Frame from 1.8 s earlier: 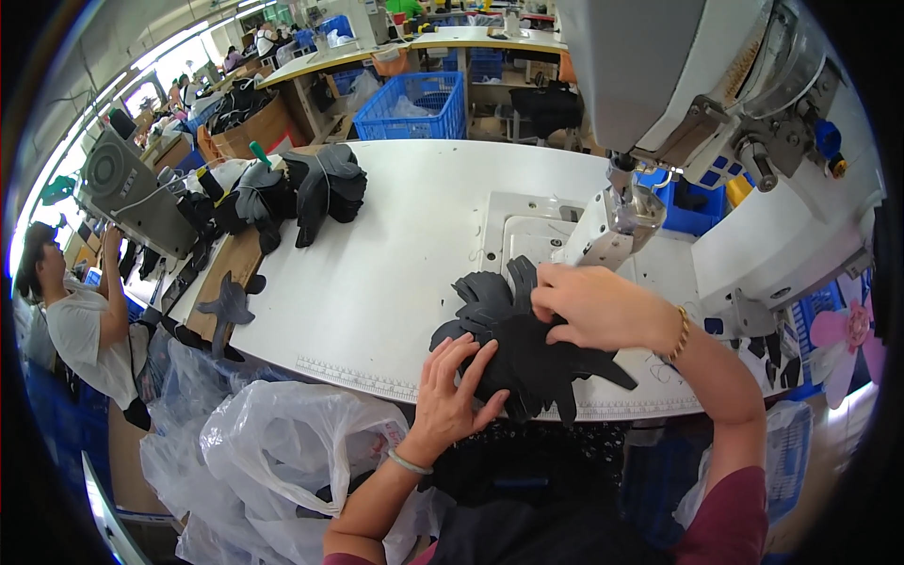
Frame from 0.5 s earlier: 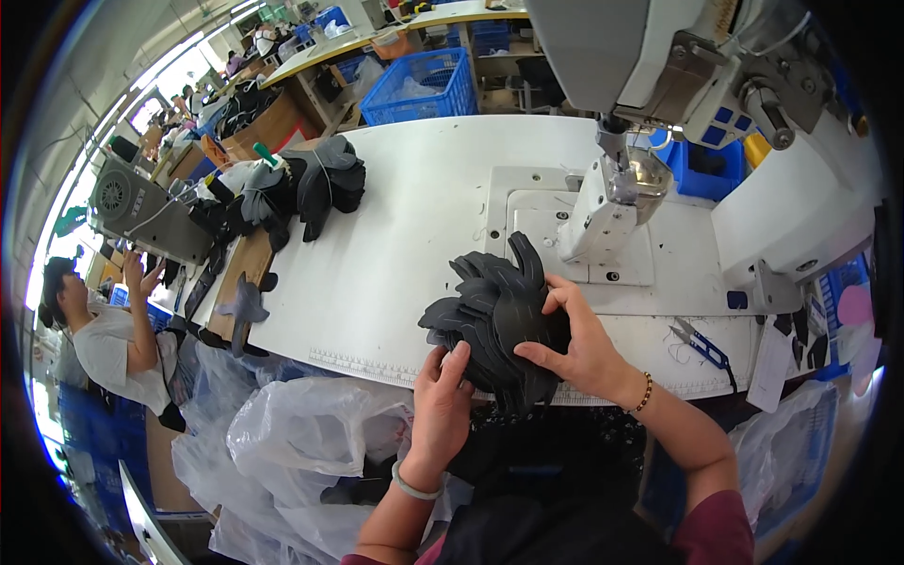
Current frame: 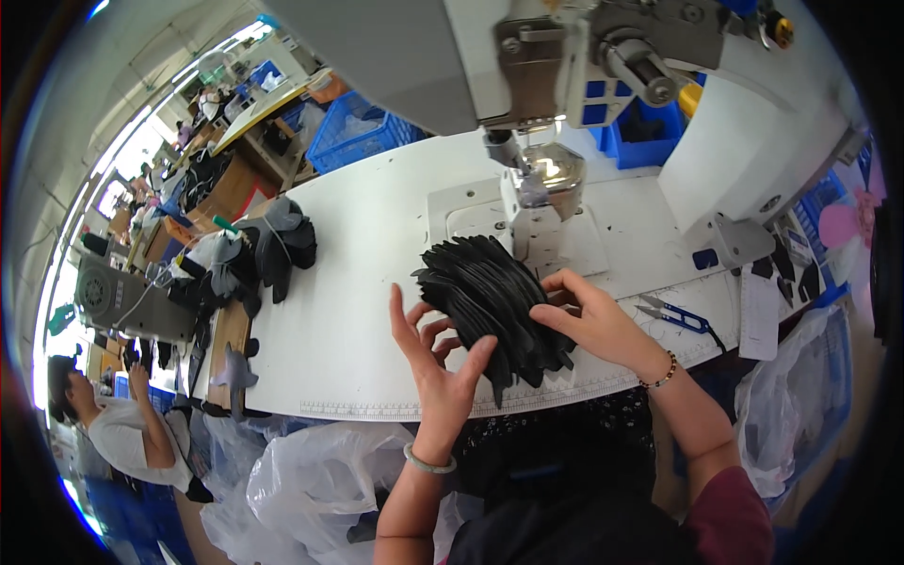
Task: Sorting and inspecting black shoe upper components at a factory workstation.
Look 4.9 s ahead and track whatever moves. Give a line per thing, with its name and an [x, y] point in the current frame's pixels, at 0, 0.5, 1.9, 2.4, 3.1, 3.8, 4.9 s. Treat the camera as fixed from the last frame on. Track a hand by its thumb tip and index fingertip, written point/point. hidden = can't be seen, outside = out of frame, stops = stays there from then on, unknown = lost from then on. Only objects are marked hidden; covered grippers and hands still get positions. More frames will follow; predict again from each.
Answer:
stack of black shoe upper pieces: [494, 311] [470, 327] [474, 343] [481, 343] [479, 347] [471, 340] [467, 352]
left hand: [498, 339]/[404, 288] [450, 334]/[445, 317] [420, 368]/[431, 326] [458, 361]/[429, 319] [449, 341]/[410, 286] [447, 337]/[388, 292] [425, 342]/[411, 325]
right hand: [533, 313]/[540, 298] [518, 328]/[517, 300] [469, 371]/[451, 334] [463, 346]/[460, 285] [459, 331]/[456, 283] [465, 320]/[464, 295] [444, 319]/[443, 303]

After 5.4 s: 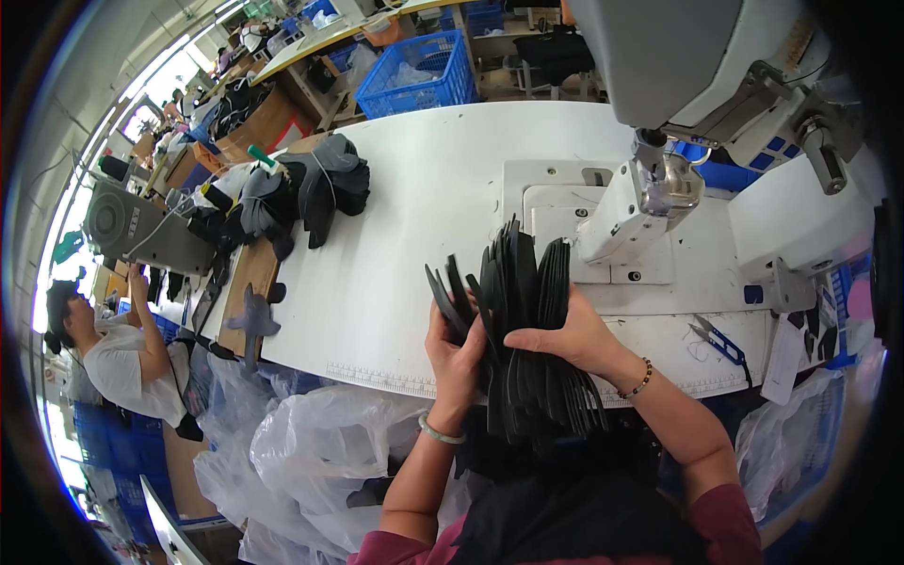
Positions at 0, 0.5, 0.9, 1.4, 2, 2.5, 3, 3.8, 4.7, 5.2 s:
stack of black shoe upper pieces: [520, 339] [526, 349] [521, 351] [522, 345] [508, 353] [509, 347] [510, 350] [501, 359] [508, 344] [512, 345]
left hand: [484, 314]/[472, 296] [505, 344]/[470, 295] [474, 327]/[451, 304] [514, 333]/[492, 301] [488, 322]/[476, 291] [500, 319]/[485, 288] [514, 323]/[504, 298] [516, 329]/[509, 301] [522, 316]/[508, 288] [520, 312]/[506, 289]
right hand: [509, 339]/[507, 285] [503, 326]/[510, 276] [507, 322]/[515, 269] [511, 318]/[514, 289] [510, 317]/[512, 281] [500, 306]/[505, 276] [506, 303]/[511, 279] [488, 310]/[486, 280] [530, 299]/[526, 292] [534, 291]/[529, 279]

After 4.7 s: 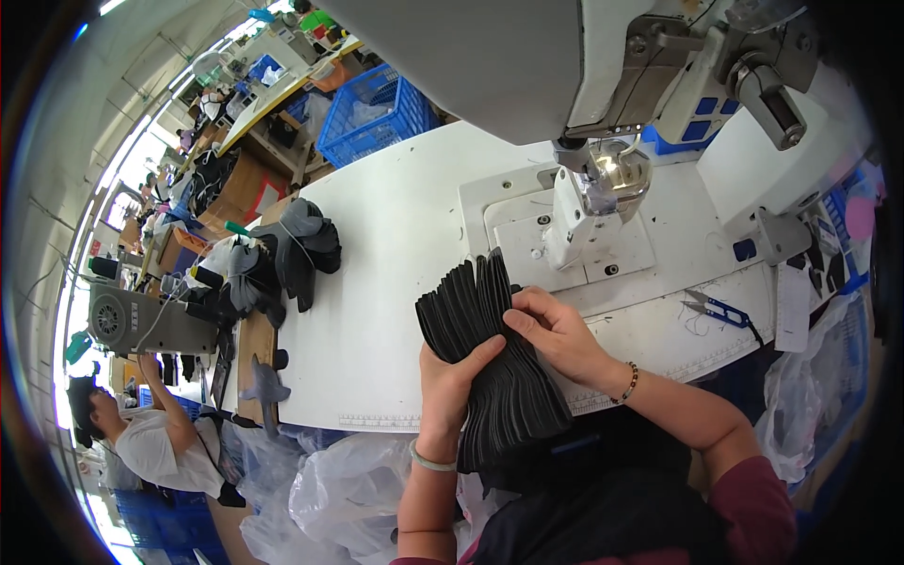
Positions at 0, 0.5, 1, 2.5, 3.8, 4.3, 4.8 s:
stack of black shoe upper pieces: [494, 367] [498, 369] [501, 369] [491, 378] [450, 416] [510, 387] [515, 384]
stack of black shoe upper pieces: hidden hidden hidden [532, 335] [353, 341] stops
right hand: [506, 320]/[503, 313] [508, 312]/[501, 300] [500, 316]/[497, 297] [507, 321]/[503, 249] [435, 312]/[441, 298] [509, 328]/[504, 303] [510, 319]/[498, 301]

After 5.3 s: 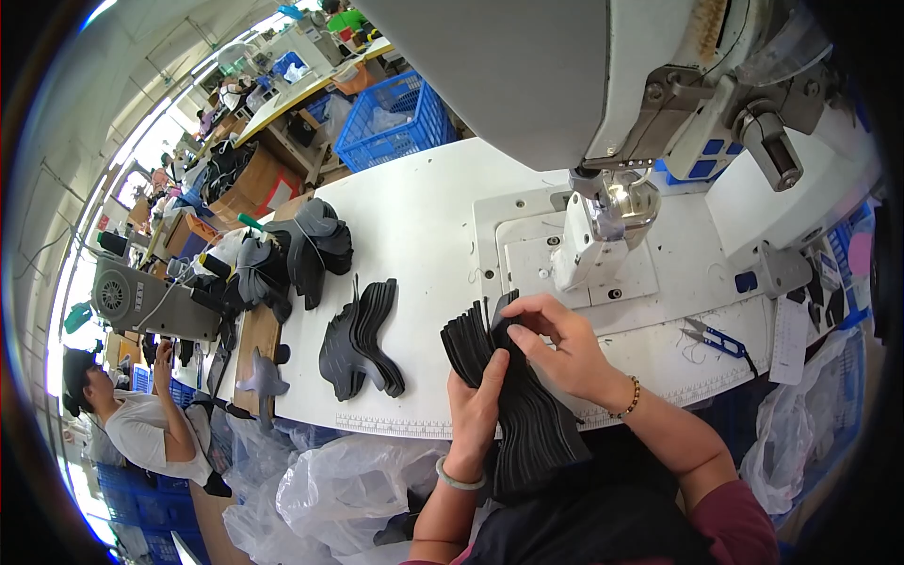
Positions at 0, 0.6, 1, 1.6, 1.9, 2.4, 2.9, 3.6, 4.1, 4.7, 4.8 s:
stack of black shoe upper pieces: [520, 401] [522, 406] [521, 398] [518, 397] [501, 395] [376, 454] [464, 428] [556, 415] [563, 408] stops
stack of black shoe upper pieces: hidden hidden hidden hidden [543, 392] [490, 351] [435, 344] stops
left hand: [498, 352]/[499, 336] [500, 355]/[501, 336] [477, 349]/[494, 333] [483, 347]/[493, 333] [481, 347]/[500, 338] [291, 430]/[320, 419] [426, 370]/[468, 365] [524, 350]/[561, 368] [536, 344]/[561, 346] [550, 346]/[556, 338] [553, 347]/[558, 338]
right hand: [514, 338]/[505, 314] [510, 340]/[487, 300] [510, 341]/[487, 318] [509, 338]/[490, 313] [508, 335]/[501, 313] [500, 287]/[498, 240] [465, 288]/[470, 251] [564, 341]/[543, 319] [549, 335]/[558, 320] [554, 336]/[547, 309] [556, 337]/[553, 312]

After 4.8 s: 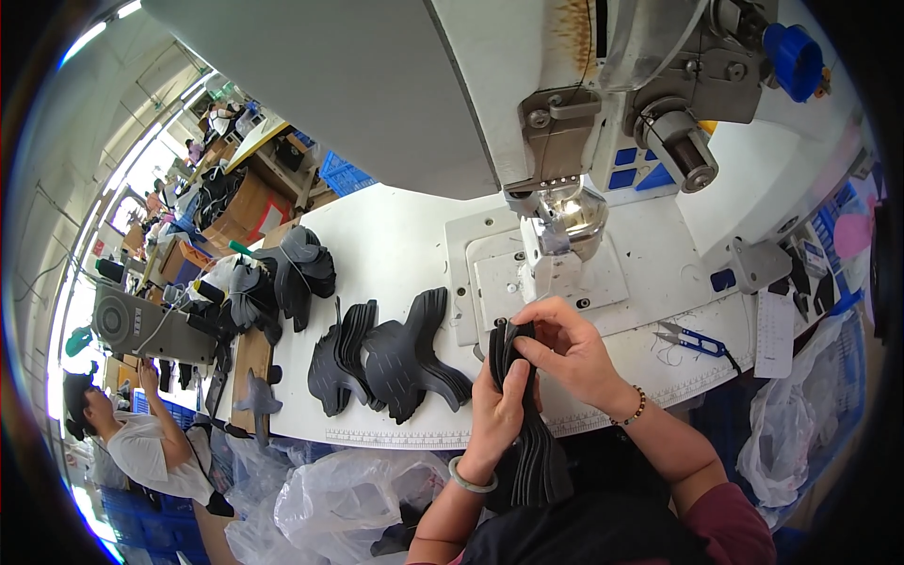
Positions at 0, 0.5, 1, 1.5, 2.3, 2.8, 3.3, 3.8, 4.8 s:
stack of black shoe upper pieces: [528, 417] [520, 404] [546, 385] [581, 396] [573, 375] [599, 371] stops
stack of black shoe upper pieces: [340, 359] [340, 359] [340, 359] [340, 359] [340, 359] [340, 359] [340, 359] [351, 360] [316, 363]
stack of black shoe upper pieces: [410, 359] [410, 359] [410, 359] [410, 359] [421, 364] [422, 302] [444, 299] [437, 355] [412, 362]
left hand: [520, 358]/[527, 349] [500, 337]/[512, 354] [500, 315]/[527, 349] [581, 429]/[594, 427] [441, 340]/[405, 322] [383, 261]/[394, 279] [353, 315]/[403, 309] [374, 345]/[350, 324] [279, 344]/[301, 336]
right hand: [521, 348]/[516, 324] [558, 383]/[545, 321] [563, 427]/[577, 368] [603, 375]/[591, 345] [605, 360]/[608, 305] [624, 350]/[642, 304] [445, 337]/[443, 323] [439, 351]/[451, 351] [528, 433]/[525, 409]

